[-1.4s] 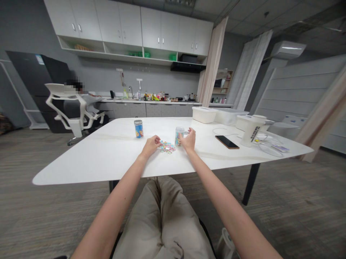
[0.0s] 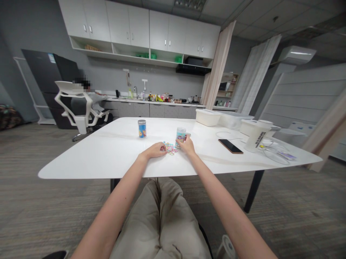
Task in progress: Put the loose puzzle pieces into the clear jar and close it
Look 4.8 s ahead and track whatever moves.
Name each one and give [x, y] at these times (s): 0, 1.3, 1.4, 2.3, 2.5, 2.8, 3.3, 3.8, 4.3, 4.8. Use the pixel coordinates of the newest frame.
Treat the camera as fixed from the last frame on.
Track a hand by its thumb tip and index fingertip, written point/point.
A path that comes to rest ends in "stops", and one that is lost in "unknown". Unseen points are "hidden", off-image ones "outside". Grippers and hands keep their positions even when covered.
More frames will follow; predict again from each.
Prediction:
clear plastic jar with label: [181, 136] [177, 136] [177, 136] [176, 137] [176, 137] [176, 137] [175, 137] [170, 143] [179, 134] [178, 136]
left hand: [166, 152]/[165, 152] [162, 149]/[165, 149] [162, 152]/[165, 151] [164, 152]/[166, 151] [163, 152]/[167, 151] [162, 152]/[167, 150] [164, 152]/[166, 147] [165, 140]/[162, 135] [157, 145]/[159, 141] [163, 150]/[164, 147]
right hand: [177, 140]/[182, 137] [176, 143]/[179, 135] [176, 142]/[180, 135] [176, 144]/[179, 137] [176, 144]/[178, 137] [176, 144]/[179, 137] [176, 144]/[178, 137] [173, 148]/[172, 139] [177, 141]/[182, 134] [176, 143]/[179, 136]

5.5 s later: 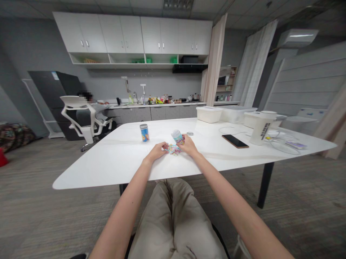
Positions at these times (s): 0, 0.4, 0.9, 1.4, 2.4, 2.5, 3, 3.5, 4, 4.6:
left hand: [168, 152]/[169, 148] [166, 139]/[162, 137] [164, 146]/[163, 144] [165, 152]/[167, 149] [165, 152]/[166, 152] [166, 153]/[167, 152] [168, 146]/[164, 144] [167, 141]/[169, 140] [172, 154]/[173, 151] [171, 147]/[171, 150]

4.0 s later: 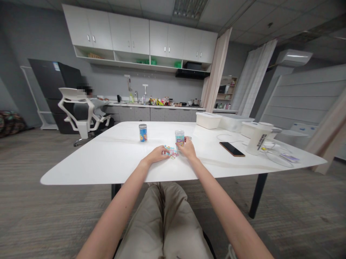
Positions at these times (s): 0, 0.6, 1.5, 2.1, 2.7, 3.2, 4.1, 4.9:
clear plastic jar with label: [180, 138] [178, 139] [175, 139] [178, 138] [172, 143] [179, 140] [174, 141] [176, 139]
left hand: [168, 157]/[170, 154] [169, 150]/[168, 152] [166, 144]/[165, 144] [168, 156]/[165, 155] [164, 143]/[168, 142] [170, 157]/[171, 158] [162, 142]/[163, 142] [166, 152]/[167, 150]
right hand: [177, 143]/[182, 139] [176, 145]/[180, 139] [175, 146]/[178, 139] [176, 145]/[180, 139] [174, 150]/[174, 141] [177, 145]/[181, 140] [176, 147]/[177, 140] [175, 147]/[178, 139]

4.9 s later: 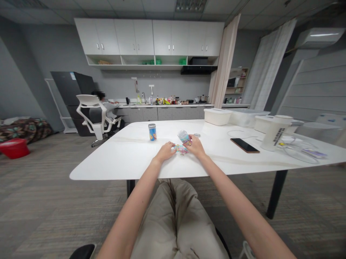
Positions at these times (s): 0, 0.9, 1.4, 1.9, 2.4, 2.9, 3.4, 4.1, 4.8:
clear plastic jar with label: [184, 137] [193, 137] [192, 138] [188, 138] [186, 139] [182, 139] [189, 136] [183, 139] [191, 135]
left hand: [175, 150]/[176, 148] [177, 154]/[177, 149] [178, 154]/[179, 149] [177, 152]/[179, 153] [176, 143]/[175, 142] [173, 138]/[172, 137] [176, 153]/[176, 153] [175, 141]/[174, 142] [174, 144]/[175, 142]
right hand: [184, 145]/[186, 137] [190, 142]/[194, 139] [189, 142]/[193, 140] [186, 144]/[190, 139] [186, 145]/[189, 138] [184, 146]/[185, 138] [187, 141]/[192, 137] [184, 146]/[186, 139] [187, 140]/[192, 137]

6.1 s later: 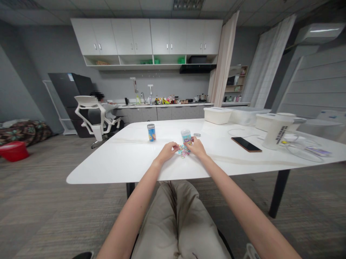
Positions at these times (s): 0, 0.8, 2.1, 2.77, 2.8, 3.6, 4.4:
left hand: [178, 148]/[179, 149] [173, 139]/[173, 140] [180, 154]/[180, 153] [173, 140]/[176, 139] [172, 140]/[176, 138] [182, 157]/[184, 157] [171, 139]/[175, 137]

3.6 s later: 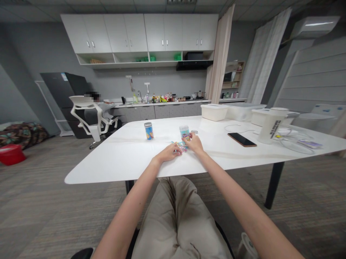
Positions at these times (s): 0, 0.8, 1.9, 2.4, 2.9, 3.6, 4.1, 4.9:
clear plastic jar with label: [185, 134] [180, 135] [185, 132] [182, 134] [179, 136] [181, 133] [187, 131] [178, 138]
left hand: [180, 154]/[182, 155] [169, 137]/[172, 134] [174, 149]/[174, 149] [170, 140]/[173, 142] [168, 135]/[170, 133] [166, 136]/[166, 133] [177, 151]/[178, 151] [171, 138]/[173, 138]
right hand: [183, 138]/[188, 134] [181, 142]/[183, 134] [183, 138]/[188, 134] [182, 140]/[185, 134] [180, 143]/[182, 136] [181, 139]/[185, 133] [184, 135]/[189, 132] [180, 144]/[180, 136]

